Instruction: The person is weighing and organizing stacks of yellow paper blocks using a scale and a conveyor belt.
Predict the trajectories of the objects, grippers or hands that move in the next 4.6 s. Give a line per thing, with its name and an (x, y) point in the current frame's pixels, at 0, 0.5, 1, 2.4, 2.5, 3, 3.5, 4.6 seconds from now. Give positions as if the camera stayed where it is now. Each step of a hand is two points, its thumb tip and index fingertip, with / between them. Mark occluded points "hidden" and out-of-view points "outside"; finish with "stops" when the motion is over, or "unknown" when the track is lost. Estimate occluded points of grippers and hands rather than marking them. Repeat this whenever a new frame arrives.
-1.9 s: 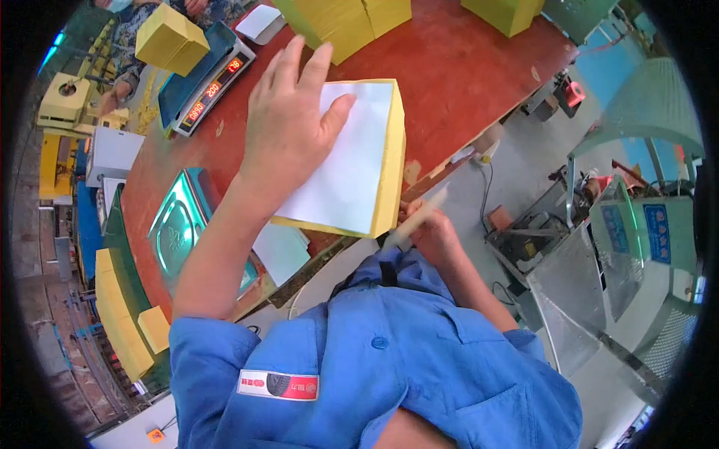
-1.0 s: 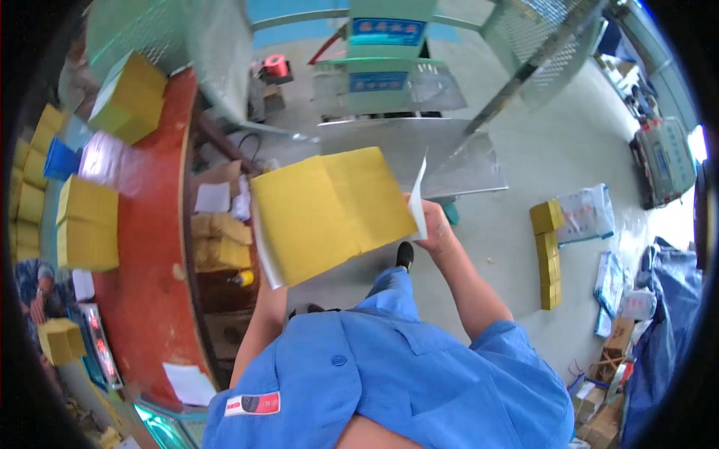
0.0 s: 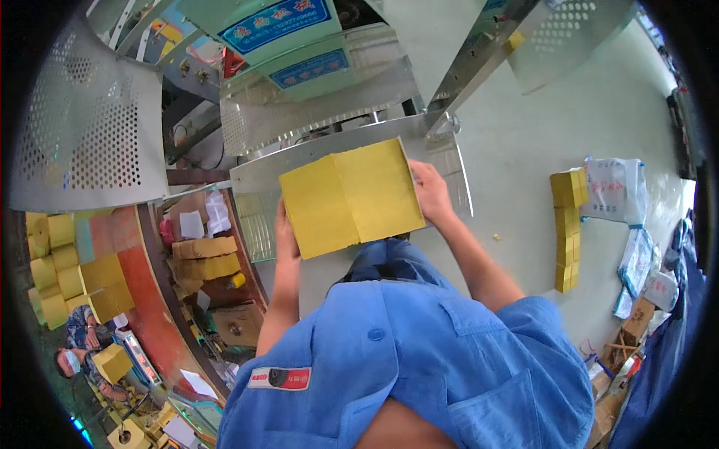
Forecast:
yellow paper stack: (351, 196) (354, 196) (353, 196) (377, 132) (370, 137) (375, 133) (371, 136) (354, 171)
left hand: (292, 204)/(298, 190) (293, 207)/(302, 193) (293, 207)/(302, 194) (356, 187)/(332, 154) (356, 188)/(325, 154) (354, 178)/(335, 154) (353, 186)/(341, 167) (295, 180)/(312, 183)
right hand: (413, 180)/(408, 159) (422, 169)/(408, 167) (419, 171)/(404, 170) (442, 156)/(451, 131) (368, 157)/(384, 88) (348, 136)/(352, 87) (422, 158)/(422, 122) (405, 154)/(407, 148)

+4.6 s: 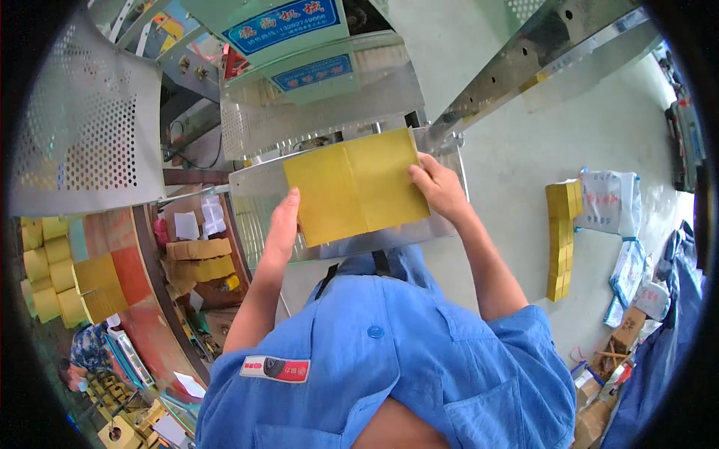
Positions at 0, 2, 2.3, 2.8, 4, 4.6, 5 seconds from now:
yellow paper stack: (356, 186) (354, 135) (357, 135) (357, 130) (344, 165) (333, 174) (474, 262)
left hand: (297, 193)/(314, 196) (310, 143)/(311, 127) (314, 140)/(313, 127) (308, 140)/(320, 130) (297, 188)/(295, 186) (296, 183)/(304, 179) (442, 213)/(442, 213)
right hand: (409, 171)/(410, 165) (418, 115)/(402, 109) (415, 115)/(397, 106) (400, 117)/(401, 110) (407, 152)/(399, 140) (382, 166)/(381, 161) (488, 265)/(483, 258)

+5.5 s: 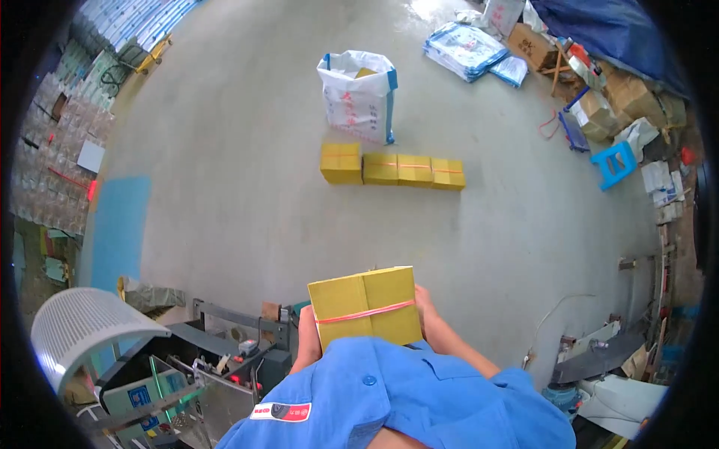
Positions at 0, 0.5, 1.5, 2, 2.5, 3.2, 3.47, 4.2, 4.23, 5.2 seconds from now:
yellow paper stack: (365, 309) (396, 170) (378, 167) (380, 158) (383, 164) (379, 154) (379, 154) hidden hidden hidden
left hand: (321, 304)/(333, 309) (359, 163)/(365, 169) (372, 175)/(362, 176) (368, 164)/(360, 161) (369, 168)/(361, 168) (379, 185)/(372, 184) (357, 168)/(359, 172) (360, 330)/(357, 326) (366, 339)/(363, 334) outside
right hand: (400, 285)/(394, 285) (429, 181)/(421, 184) (403, 173)/(404, 177) (407, 165)/(403, 172) (403, 169)/(399, 175) (397, 176)/(392, 180) (369, 166)/(362, 166) (328, 316)/(333, 324) (334, 330)/(339, 338) outside

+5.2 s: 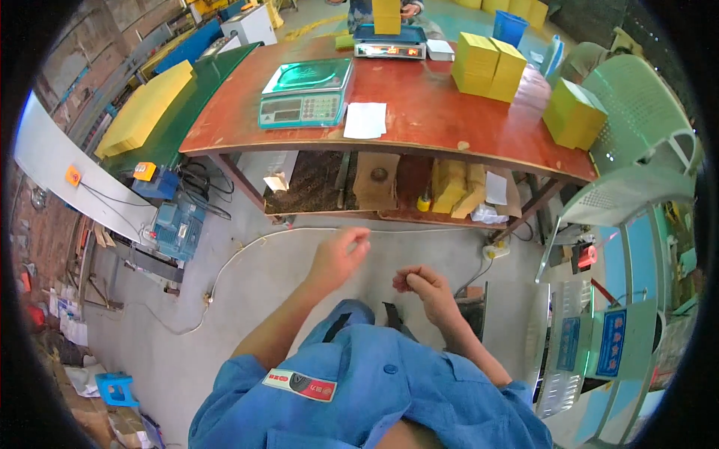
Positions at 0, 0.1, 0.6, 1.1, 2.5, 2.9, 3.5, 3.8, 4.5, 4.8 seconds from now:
white paper sheet: (365, 120) (365, 120) (365, 120) (374, 119) (363, 113) (426, 114) (430, 108) (421, 118) (398, 131) (398, 128)
white paper sheet: hidden hidden hidden hidden hidden (382, 93) (382, 93) (376, 93) (367, 94) (367, 93)
left hand: (365, 245)/(366, 233) (364, 208)/(364, 197) (377, 148)/(379, 129) (369, 132)/(370, 128) (352, 116)/(356, 116) (411, 108)/(411, 111) (394, 139)/(376, 121) (378, 133)/(372, 132) (376, 126)/(374, 132) (378, 126)/(374, 131)
right hand: (409, 278)/(398, 275) (411, 248)/(401, 245) (398, 165)/(392, 165) (391, 136)/(384, 136) (389, 120)/(392, 113) (440, 122)/(441, 122) (444, 107)/(444, 110) (433, 117)/(429, 117) (402, 123)/(388, 125) (401, 122)/(396, 127)

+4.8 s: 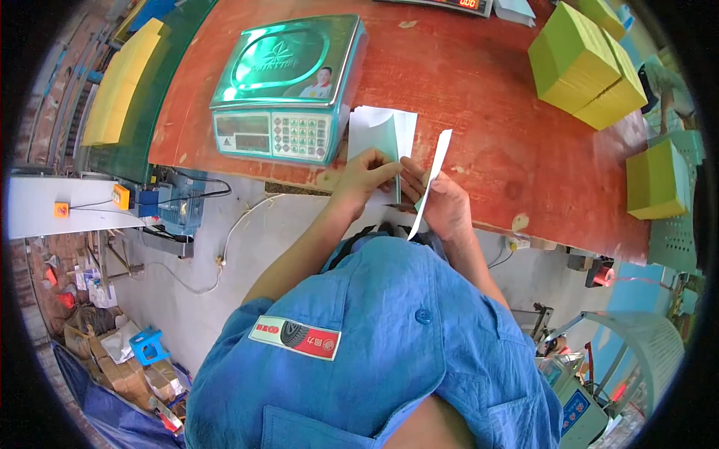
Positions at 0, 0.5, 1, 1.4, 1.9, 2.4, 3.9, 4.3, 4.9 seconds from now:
yellow paper stack: (570, 59) (570, 59) (570, 59) (570, 59) (570, 59) (570, 59) (570, 59) (569, 64) (570, 169)
white paper sheet: (431, 182) (434, 178) (451, 190) (465, 175) (549, 137) (564, 136) (550, 128) (550, 119) (513, 236)
white paper sheet: (380, 149) (387, 155) (389, 137) (442, 138) (586, 76) (596, 37) (594, 38) (587, 48) (628, 179)
left hand: (399, 165)/(392, 169) (392, 166)/(389, 170) (358, 151)/(366, 146) (398, 160)/(390, 166) (520, 84)/(519, 87) (566, 21)/outside (577, 12)/outside (577, 37)/(566, 24) (589, 152)/(599, 132)
right hand: (438, 183)/(427, 185) (445, 179)/(414, 159) (445, 186)/(426, 177) (479, 182)/(472, 164) (567, 154)/(563, 148) (576, 150)/(570, 138) (568, 148)/(563, 138) (568, 134)/(564, 127) (532, 248)/(531, 227)

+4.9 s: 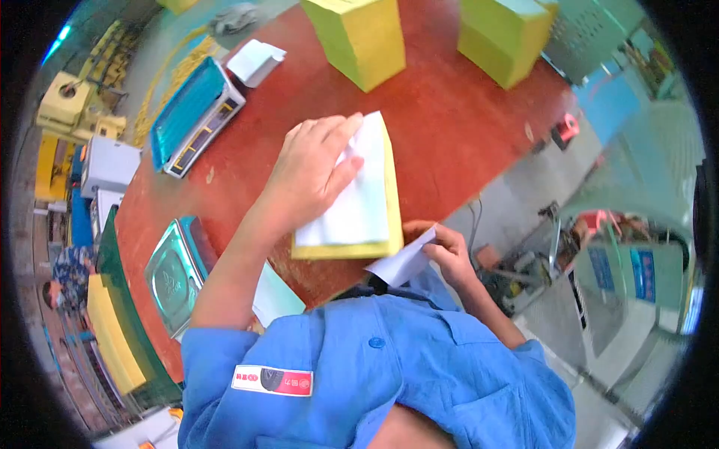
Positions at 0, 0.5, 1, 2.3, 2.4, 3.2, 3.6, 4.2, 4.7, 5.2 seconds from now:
yellow paper stack: (354, 196) (362, 249) (505, 343) (552, 367) (554, 368) (552, 369) (550, 364) (585, 340) (590, 338) (592, 335)
white paper sheet: (402, 259) (403, 264) (530, 367) (561, 387) (562, 388) (568, 380) (571, 376) hidden hidden hidden
white paper sheet: (351, 191) (343, 237) (484, 331) hidden hidden hidden hidden hidden hidden hidden
left hand: (355, 159)/(354, 118) (336, 238)/(324, 180) (491, 333)/(499, 308) (569, 341)/(567, 326) (569, 341)/(567, 327) (561, 339)/(556, 333) (558, 343)/(555, 345) (597, 316)/(592, 314) (601, 323)/(596, 313) (598, 331)/(600, 310)
right hand: (429, 250)/(415, 233) (410, 280)/(402, 263) (532, 377)/(533, 364) (565, 387)/(566, 377) (567, 389)/(567, 378) (570, 388)/(570, 378) (564, 383)/(563, 375) (598, 367)/(597, 354) (601, 363)/(601, 349) (602, 360)/(602, 347)

